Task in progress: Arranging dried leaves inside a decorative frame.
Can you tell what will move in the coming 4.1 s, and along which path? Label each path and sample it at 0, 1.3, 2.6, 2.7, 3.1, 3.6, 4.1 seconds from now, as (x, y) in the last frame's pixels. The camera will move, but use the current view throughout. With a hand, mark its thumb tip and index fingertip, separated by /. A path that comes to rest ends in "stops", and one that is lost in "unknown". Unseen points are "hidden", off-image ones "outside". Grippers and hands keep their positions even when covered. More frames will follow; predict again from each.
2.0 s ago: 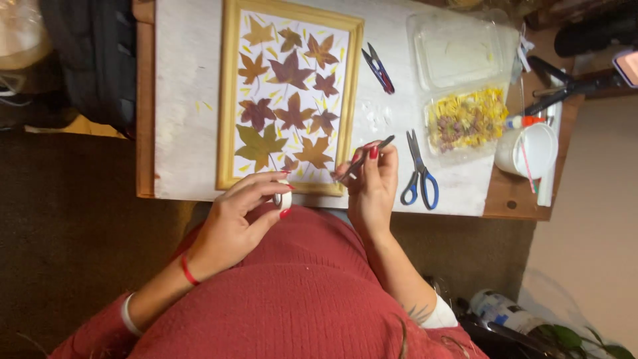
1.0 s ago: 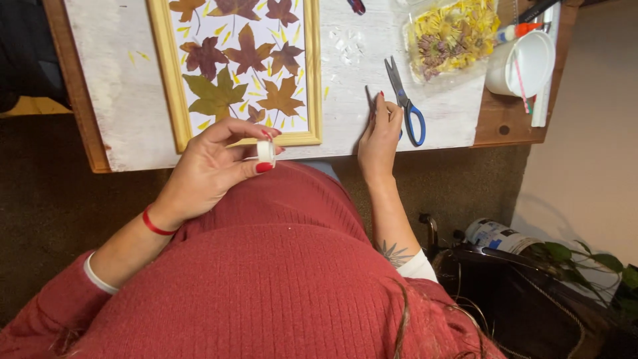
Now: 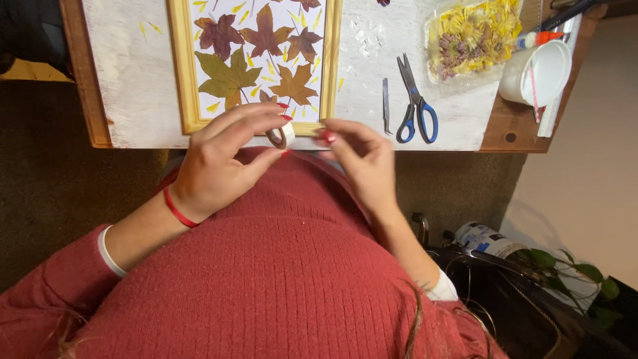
left hand: (280, 151)/(282, 120) (271, 149)/(277, 130) (267, 143)/(274, 128) (268, 144)/(275, 128) (266, 144)/(274, 129) (266, 141)/(270, 118) (263, 140)/(267, 116)
right hand: (331, 139)/(327, 123) (300, 145)/(291, 135) (298, 141)/(290, 132) (298, 141)/(290, 132) (296, 142)/(289, 134) (298, 137)/(288, 126) (294, 140)/(286, 127)

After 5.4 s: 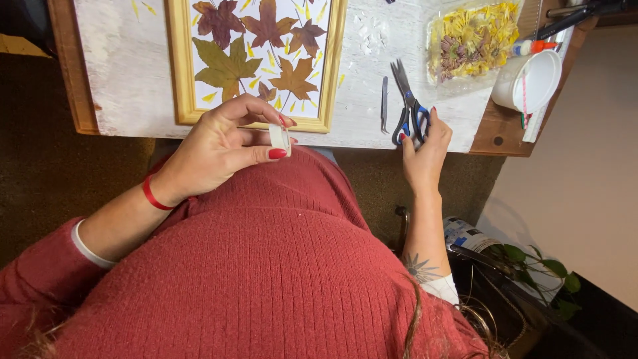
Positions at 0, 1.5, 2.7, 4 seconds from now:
small roll of white tape: (280, 140) (277, 151) (281, 157) (146, 85)
blue-handled scissors: (411, 104) (357, 146) (347, 150) (418, 116)
left hand: (277, 152)/(282, 126) (279, 168)/(291, 140) (282, 170)/(297, 148) (161, 105)/(143, 63)
right hand: (406, 136)/(434, 108) (376, 175)/(376, 135) (377, 171)/(363, 135) (394, 142)/(423, 120)

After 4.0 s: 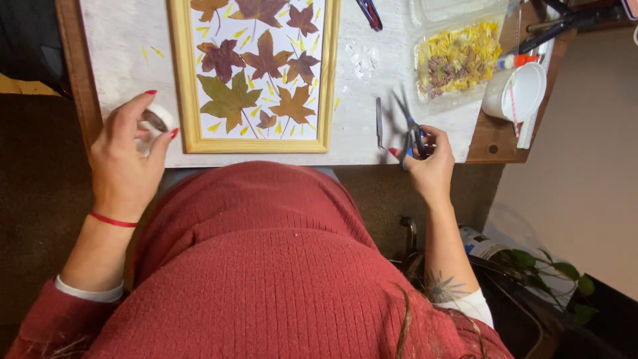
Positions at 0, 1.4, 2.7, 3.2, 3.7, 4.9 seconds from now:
small roll of white tape: (158, 120) (142, 122) stops
left hand: (171, 135)/(153, 99) (280, 122)/(294, 99) (271, 110)/(292, 97) (249, 108)/(278, 105) (240, 113)/(270, 116) (231, 115)/(276, 122)
right hand: (391, 154)/(417, 131) (306, 119)/(306, 87) (299, 120)/(313, 89) (304, 112)/(350, 96) (307, 127)/(322, 96) (298, 128)/(321, 108)

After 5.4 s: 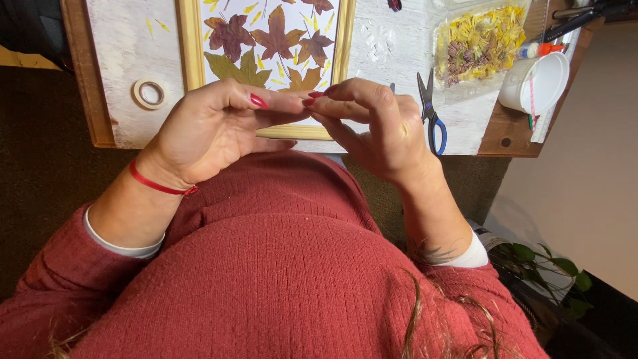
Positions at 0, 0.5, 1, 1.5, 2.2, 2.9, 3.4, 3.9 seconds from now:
left hand: (248, 93)/(298, 104) (257, 92)/(294, 93) (270, 96)/(295, 89) (277, 97)/(300, 81) (281, 97)/(296, 79) (285, 99)/(294, 78) stops
right hand: (315, 109)/(342, 85) (319, 103)/(354, 75) (313, 117)/(355, 56) (316, 104)/(361, 68) (311, 103)/(356, 68) (312, 103)/(359, 56) (302, 103)/(353, 63) (308, 96)/(352, 53)

